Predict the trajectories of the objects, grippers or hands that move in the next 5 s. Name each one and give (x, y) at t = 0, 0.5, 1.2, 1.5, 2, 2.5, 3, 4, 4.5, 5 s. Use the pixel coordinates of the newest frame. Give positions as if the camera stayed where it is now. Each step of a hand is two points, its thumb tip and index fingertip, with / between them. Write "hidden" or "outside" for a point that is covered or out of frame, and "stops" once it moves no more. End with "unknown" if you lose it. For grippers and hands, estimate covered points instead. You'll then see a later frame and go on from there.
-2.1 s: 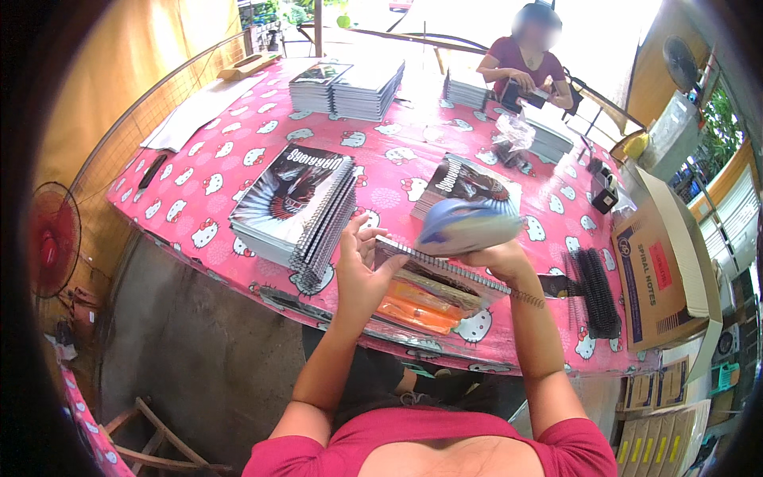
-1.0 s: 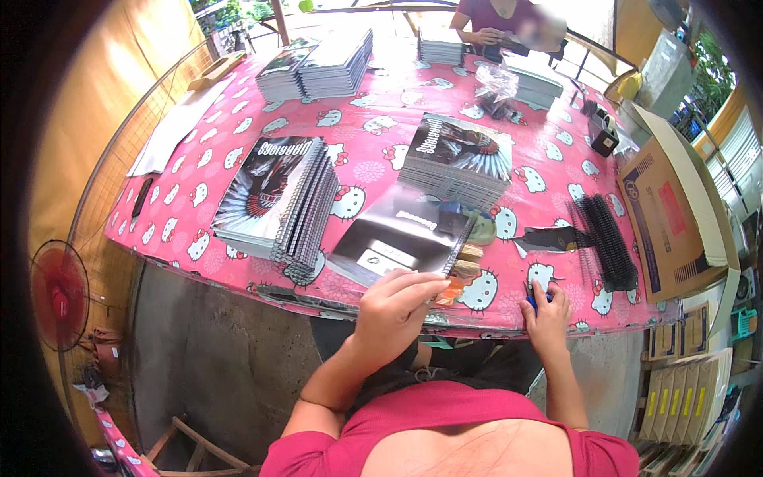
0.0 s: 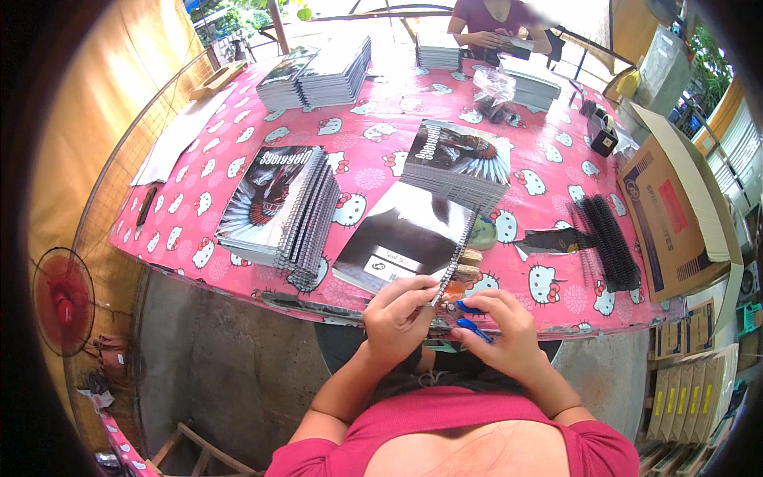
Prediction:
blue-handled cutting pliers: (470, 317) (503, 290) (528, 294) stops
Warriors notebook: (407, 242) (413, 223) (276, 185) (266, 192) stops
Warriors notebook: (461, 151) (461, 151) (463, 150) (478, 155) (458, 232) (447, 243) (425, 252) (436, 248) (432, 249) (429, 250)
black spiral coil: hidden hidden hidden hidden hidden hidden hidden (527, 269) (519, 262) (511, 264)
left hand: (434, 297)/(435, 289) (383, 232)/(364, 245) (222, 208)/(222, 199) (226, 209)/(183, 216) (401, 228)/(393, 203) (400, 241)/(381, 204) (390, 243)/(344, 200) (487, 264)/(482, 252) (489, 265)/(484, 251) (482, 264)/(480, 252)
right hand: (459, 327)/(470, 300) (488, 298)/(498, 277) (508, 157)/(516, 168) (525, 174)/(537, 171) (502, 255)/(506, 238) (491, 279)/(491, 269) (521, 251)/(521, 240) (525, 266)/(520, 255) (508, 272)/(512, 252) (500, 270)/(509, 252)

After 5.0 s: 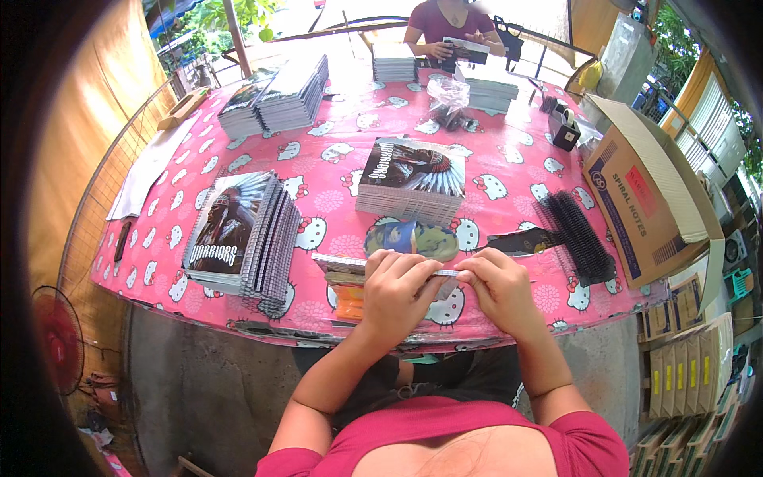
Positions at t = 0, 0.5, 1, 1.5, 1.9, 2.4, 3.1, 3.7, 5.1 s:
blue and green slide sandal: (411, 241) (411, 241) (483, 213) (488, 226) (421, 228) (391, 224) (367, 223) (441, 249) (441, 249)
blue-handled cutting pliers: (490, 302) (490, 302) (490, 302) (490, 302) (490, 302) (490, 302) (490, 302) (489, 298) (508, 289)
Warriors notebook: (381, 271) (379, 275) (388, 273) (388, 275) (396, 273) (390, 270) (390, 272) (341, 258) (174, 235)
black spiral coil: (470, 274) (472, 282) (473, 280) (466, 282) (443, 267) (425, 260) (408, 258) (382, 260) (173, 214)
left hand: (440, 278)/(436, 266) (440, 284)/(438, 271) (429, 282)/(410, 266) (426, 281)/(406, 248) (396, 272)/(378, 258) (365, 266)/(339, 242) (336, 262)/(326, 240) (348, 344)/(353, 352) (104, 131)/(117, 120)
right hand: (458, 282)/(466, 263) (468, 277)/(465, 265) (471, 236)/(471, 215) (475, 251)/(468, 226) (452, 238)/(443, 218) (427, 241)/(408, 211) (404, 235)/(396, 214) (486, 312)/(503, 282) (527, 261)/(539, 246)

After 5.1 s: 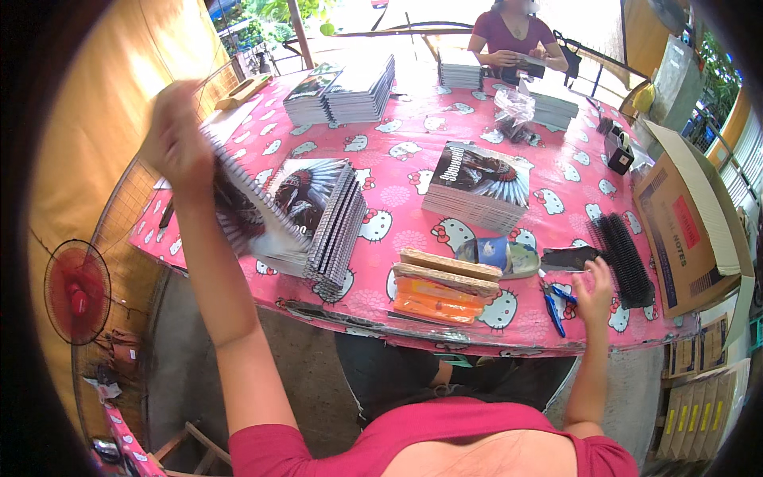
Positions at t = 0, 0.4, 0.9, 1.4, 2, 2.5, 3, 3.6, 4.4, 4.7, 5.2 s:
blue and green slide sandal: (498, 256) (498, 256) (498, 256) (498, 256) (498, 256) (498, 256) (498, 256) (498, 256) (514, 224) (546, 237) (518, 239)
Warriors notebook: (248, 205) (295, 202) stops
Warriors notebook: (482, 174) (482, 174) (507, 177) (484, 253) (450, 266) (466, 262) (464, 265) (456, 265) (448, 271) stops
black spiral coil: hidden hidden hidden hidden hidden (599, 237) (553, 283) (538, 282) (531, 282) (533, 283) (519, 277)
left hand: (181, 91)/(194, 83) (322, 176)/(322, 156) (337, 177)/(322, 133) (428, 249)/(418, 214) (485, 285)/(480, 231) (499, 275)/(500, 260) (503, 281)/(496, 269) (498, 280)/(491, 268) (489, 278)/(475, 264) (491, 280)/(477, 266) (488, 276)/(476, 253)
right hand: (575, 277)/(587, 263) (568, 219)/(575, 216) (548, 191)/(560, 187) (517, 281)/(520, 260) (498, 306)/(509, 269) (583, 240)/(586, 234) (531, 282)/(532, 265) (518, 281)/(523, 270) (528, 249)/(527, 226) (541, 255)/(539, 230) (527, 253)/(525, 223)

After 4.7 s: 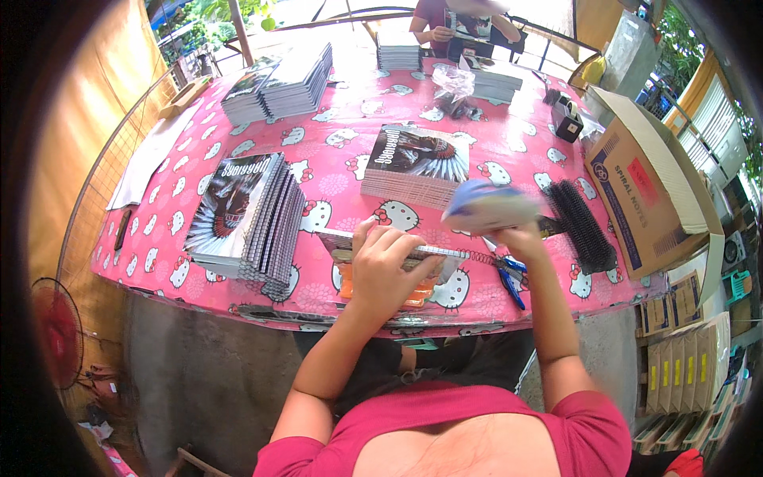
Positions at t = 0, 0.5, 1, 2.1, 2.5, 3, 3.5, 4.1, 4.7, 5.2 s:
blue and green slide sandal: (491, 209) (461, 212) (455, 190) (434, 217) (441, 225) stops
blue-handled cutting pliers: (507, 273) (507, 273) (507, 273) (507, 273) (505, 278) (454, 311) (502, 270) (508, 270) (516, 271) (516, 271)
Warriors notebook: (389, 254) (390, 249) (401, 255) (402, 245) (360, 232) (383, 243) (255, 155) (230, 203) stops
Warriors notebook: (418, 153) (418, 153) (418, 153) (418, 153) (418, 153) (418, 153) (418, 153) (418, 154) (440, 153) (424, 221)
black spiral coil: (482, 258) (467, 252) (440, 249) (408, 239) (422, 235) (437, 249) (194, 142) hidden hidden hidden
left hand: (437, 258)/(421, 246) (433, 255)/(418, 233) (378, 246)/(357, 229) (348, 228)/(336, 215) (409, 305)/(428, 294) (424, 294)/(421, 286) (175, 207)/(174, 225) (182, 226)/(177, 223) (376, 216)/(358, 190) (355, 221)/(348, 201)
right hand: (490, 228)/(486, 203) (474, 227)/(469, 197) (448, 220)/(432, 186) (459, 249)/(466, 227) (508, 287)/(523, 264) (457, 323)/(461, 295) (503, 274)/(512, 258) (450, 166)/(458, 180) (483, 168)/(499, 161) (457, 259)/(454, 261)

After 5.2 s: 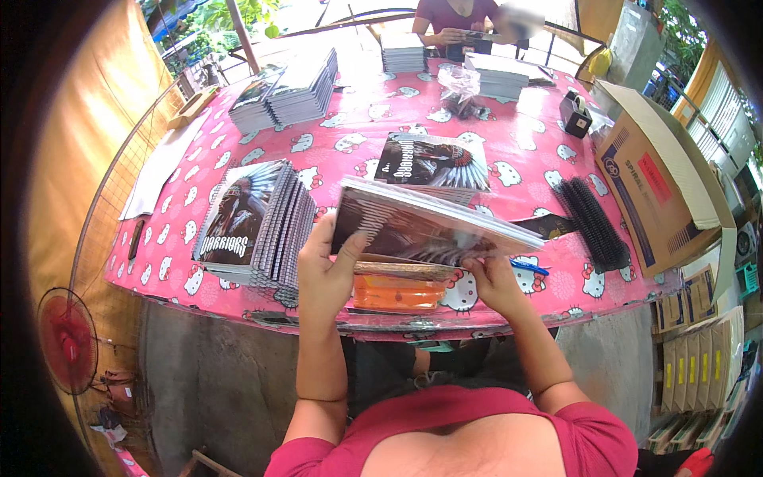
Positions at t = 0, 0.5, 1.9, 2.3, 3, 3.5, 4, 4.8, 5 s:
blue and green slide sandal: (448, 230) (448, 230) (448, 230) (448, 230) (448, 230) (456, 217) (470, 226) (439, 205) (414, 193)
Warriors notebook: (427, 229) (395, 255) (404, 257) (403, 258) (384, 257) (382, 263) (379, 265) (394, 264) (394, 260)
black spiral coil: hidden hidden (503, 252) (497, 258) (473, 262) (463, 263) (467, 265) (448, 251) (438, 247)
left hand: (360, 230)/(352, 210) (450, 269)/(437, 218) (461, 262)/(450, 247) (455, 262)/(446, 245) (450, 265)/(445, 253) (444, 268)/(433, 251) (439, 267)/(423, 249) (382, 254)/(360, 233) (376, 250)/(357, 232)
right hand: (465, 263)/(463, 265) (449, 293)/(449, 276) (493, 258)/(489, 245) (481, 258)/(482, 249) (458, 262)/(463, 254) (482, 238)/(487, 222) (478, 233)/(469, 213) (442, 227)/(425, 202) (432, 227)/(420, 203)

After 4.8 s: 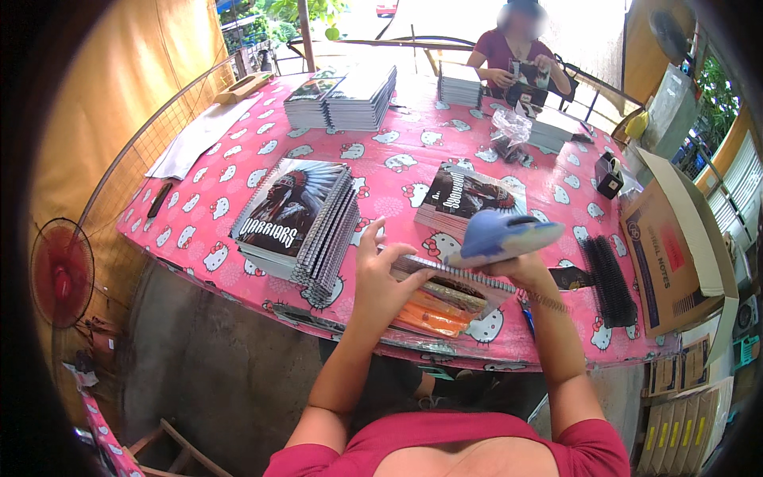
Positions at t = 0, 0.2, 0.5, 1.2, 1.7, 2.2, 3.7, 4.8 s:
blue and green slide sandal: (503, 238) (487, 224) (462, 230) (469, 234) (506, 268) (506, 268) (506, 268) hidden
blue-handled cutting pliers: (527, 314) (527, 314) (527, 314) (527, 314) (537, 322) (492, 337) (543, 311) (543, 311)
Warriors notebook: (446, 284) (447, 280) (441, 278) (448, 276) (412, 260) (430, 267) (295, 193) (306, 199)
Warriors notebook: (476, 193) (476, 193) (476, 193) (476, 193) (476, 193) (476, 193) (476, 193) (471, 262)
black spiral coil: (489, 281) (480, 276) (466, 273) (463, 269) (451, 263) (473, 283) hidden hidden
left hand: (427, 273)/(411, 248) (422, 267)/(407, 247) (403, 258)/(385, 230) (394, 248)/(390, 232) (415, 312)/(407, 304) (449, 320)/(450, 311) (311, 196)/(313, 173) (417, 251)/(413, 232)
right hand: (484, 259)/(473, 233) (475, 257)/(468, 233) (456, 251)/(453, 223) (485, 268)/(488, 243) (529, 334)/(550, 313) (481, 355)/(491, 322) (526, 208)/(539, 204) (499, 292)/(495, 290)

